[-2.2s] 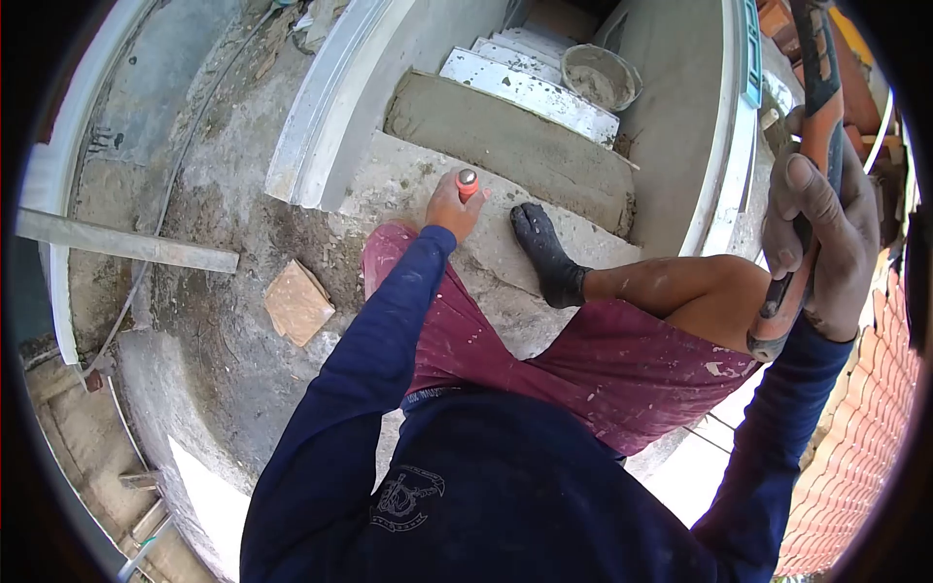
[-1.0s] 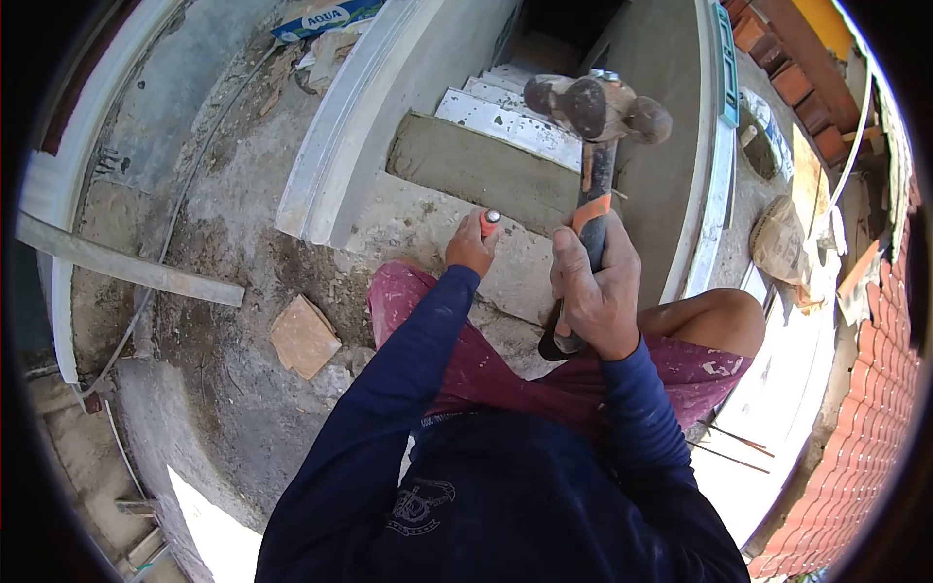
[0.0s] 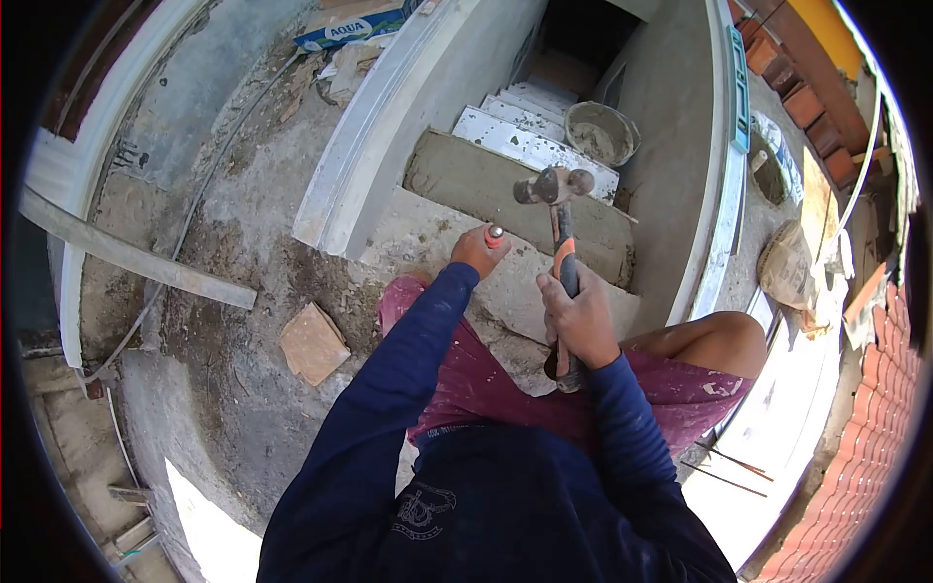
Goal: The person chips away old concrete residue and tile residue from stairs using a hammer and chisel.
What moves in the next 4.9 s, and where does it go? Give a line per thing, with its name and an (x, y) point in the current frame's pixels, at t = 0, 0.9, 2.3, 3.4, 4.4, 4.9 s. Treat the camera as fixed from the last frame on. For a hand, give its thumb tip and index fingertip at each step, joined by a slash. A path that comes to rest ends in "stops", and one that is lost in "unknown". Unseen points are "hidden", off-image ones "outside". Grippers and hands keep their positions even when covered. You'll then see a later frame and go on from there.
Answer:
ball-peen hammer with orange and black handle: (564, 252) (564, 257) (716, 196) (759, 170) (717, 177) (695, 176)
right hand: (544, 280)/(555, 289) (546, 278)/(554, 282) (668, 202)/(667, 227) (703, 162)/(698, 174) (662, 196)/(666, 199) (648, 208)/(654, 219)

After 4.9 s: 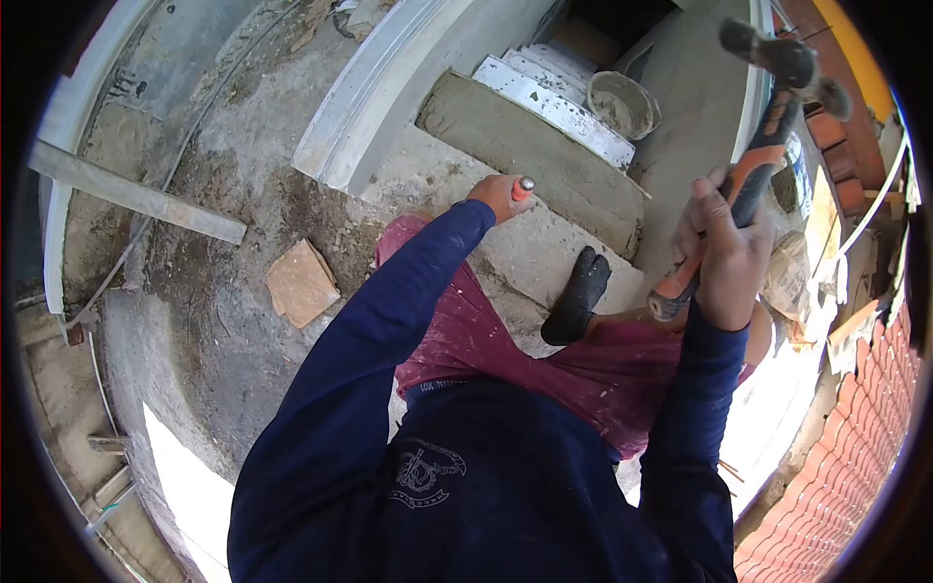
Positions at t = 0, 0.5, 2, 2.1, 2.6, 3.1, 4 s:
ball-peen hammer with orange and black handle: (757, 160) (739, 152) (577, 219) (611, 211) (589, 211) (585, 213) (654, 211)
right hand: (705, 180)/(708, 192) (688, 186)/(691, 178) (564, 261)/(566, 268) (593, 256)/(594, 264) (573, 254)/(575, 256) (562, 260)/(568, 258) (622, 226)/(629, 234)

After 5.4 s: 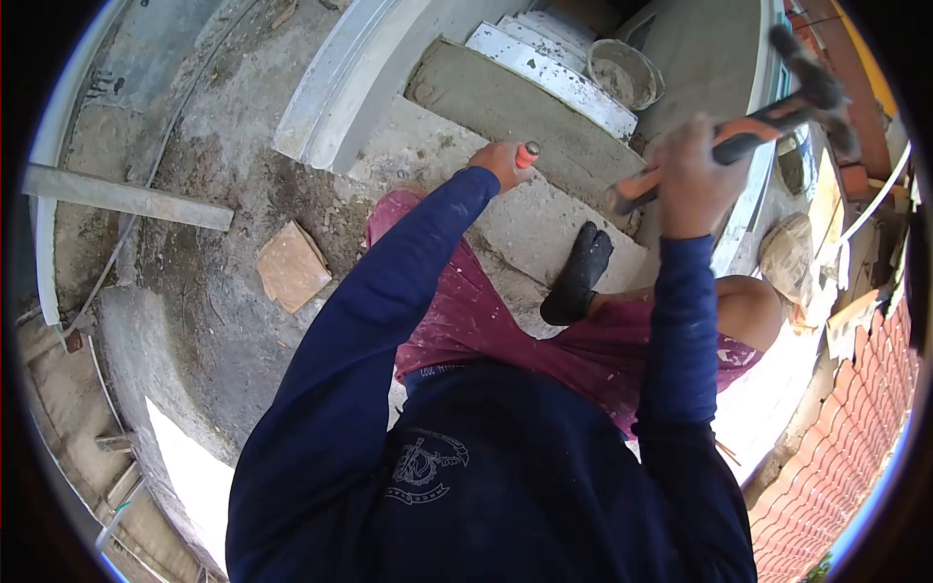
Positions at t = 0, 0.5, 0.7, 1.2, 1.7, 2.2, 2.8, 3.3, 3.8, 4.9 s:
ball-peen hammer with orange and black handle: (744, 131) (854, 127) (582, 185) (625, 155) (791, 97) (835, 89) (816, 85) (818, 69) (805, 69) (735, 92)
right hand: (696, 118)/(714, 114) (831, 86)/(823, 87) (577, 212)/(580, 194) (601, 180)/(609, 185) (746, 71)/(747, 73) (785, 65)/(782, 75) (762, 70)/(760, 70) (773, 58)/(772, 67) (765, 73)/(764, 79) (720, 108)/(711, 116)

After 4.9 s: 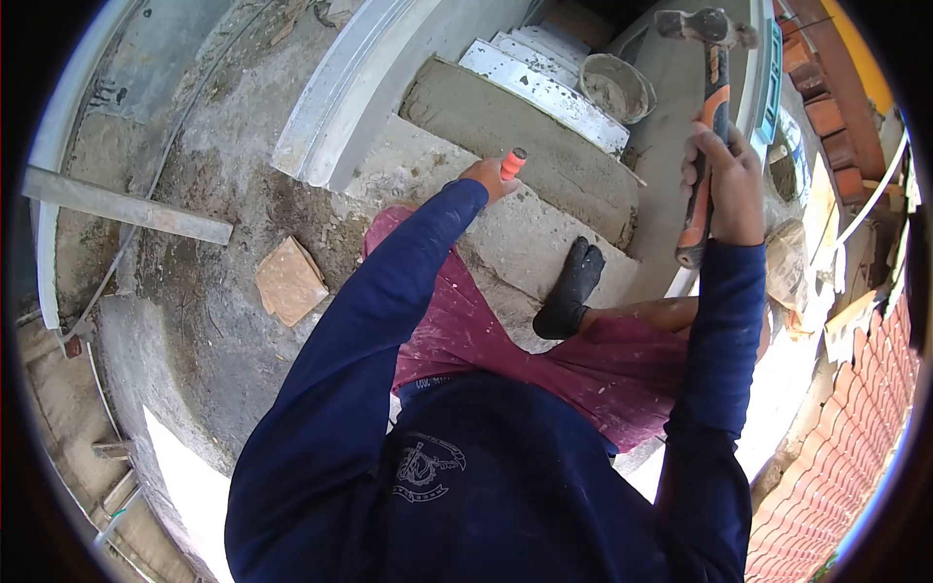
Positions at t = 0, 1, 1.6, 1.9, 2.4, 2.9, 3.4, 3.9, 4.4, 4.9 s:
ball-peen hammer with orange and black handle: (716, 105) (579, 177) (821, 153) (591, 221) (684, 208) (637, 175) (690, 105) (627, 161) (599, 187) (584, 200)
right hand: (700, 121)/(693, 130) (573, 206)/(582, 207) (811, 115)/(782, 114) (566, 217)/(573, 222) (658, 178)/(652, 184) (620, 180)/(614, 192) (676, 117)/(676, 130) (618, 183)/(619, 185) (587, 219)/(591, 216) (576, 219)/(578, 222)

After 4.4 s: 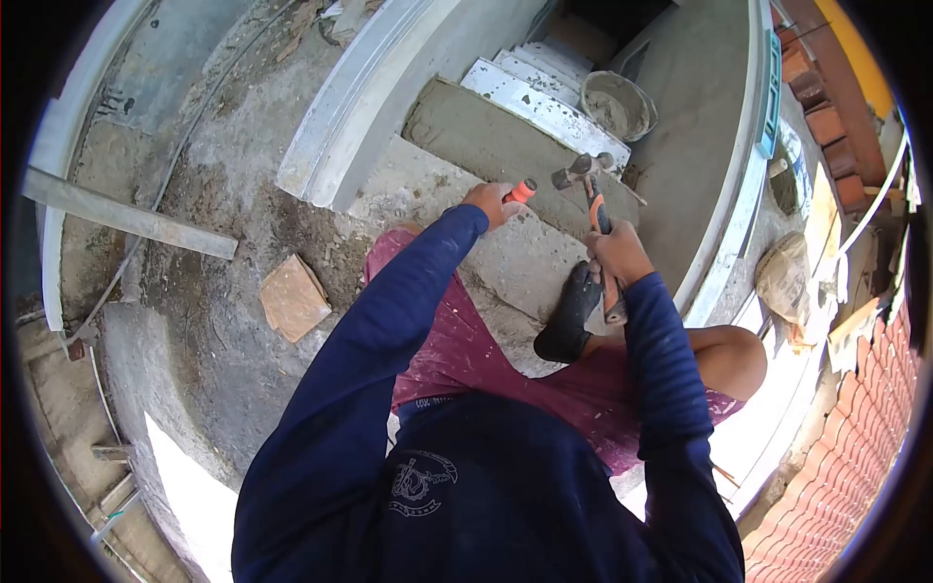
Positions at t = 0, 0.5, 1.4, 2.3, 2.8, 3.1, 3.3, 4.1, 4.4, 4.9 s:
ball-peen hammer with orange and black handle: (598, 210) (583, 223) (699, 136) (606, 231) (770, 241) (748, 227) (736, 207) (747, 225) (768, 254) (794, 293)
chisel with orange grip: (519, 194) (517, 192) (516, 194) (474, 209) (442, 233) (433, 296) (460, 266) (519, 298) (478, 233) (517, 272)
left hand: (521, 198)/(510, 187) (521, 209)/(510, 195) (520, 207)/(508, 197) (476, 219)/(469, 204) (443, 239)/(436, 213) (419, 310)/(422, 292) (450, 283)/(454, 245) (501, 319)/(506, 290) (464, 243)/(477, 203) (501, 279)/(507, 255)
right hand: (585, 241)/(589, 238) (575, 242)/(576, 244) (664, 142)/(665, 151) (601, 277)/(609, 278) (772, 261)/(752, 246) (754, 246)/(729, 229) (744, 228)/(716, 211) (757, 248)/(726, 232) (774, 280)/(748, 260) (796, 320)/(781, 293)

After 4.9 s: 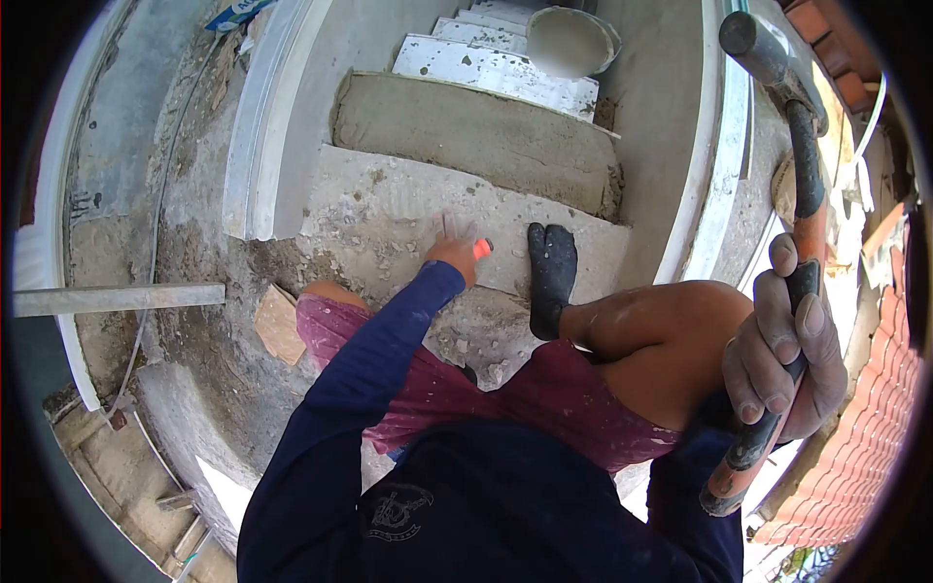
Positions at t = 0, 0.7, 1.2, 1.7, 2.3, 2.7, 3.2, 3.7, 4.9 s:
ball-peen hammer with orange and black handle: (808, 240) (844, 314) (858, 465) (705, 304) (682, 288) (684, 286) (685, 283) (686, 284) (628, 370)
chisel with orange grip: (480, 249) (396, 174) (392, 195) (389, 191) (383, 196) (383, 192) (429, 172) (446, 208) (465, 212)
left hand: (463, 261)/(465, 234) (400, 190)/(398, 159) (397, 214)/(396, 170) (389, 211)/(391, 170) (388, 205)/(390, 177) (382, 206)/(389, 174) (457, 191)/(440, 180) (466, 219)/(450, 201) (478, 228)/(468, 201)
right hand: (815, 290)/(784, 240) (845, 362)/(824, 304) (832, 500)/(863, 427) (693, 306)/(705, 303) (675, 290)/(688, 289) (677, 289)/(689, 290) (673, 286)/(689, 288) (672, 286)/(689, 288) (590, 381)/(583, 341)

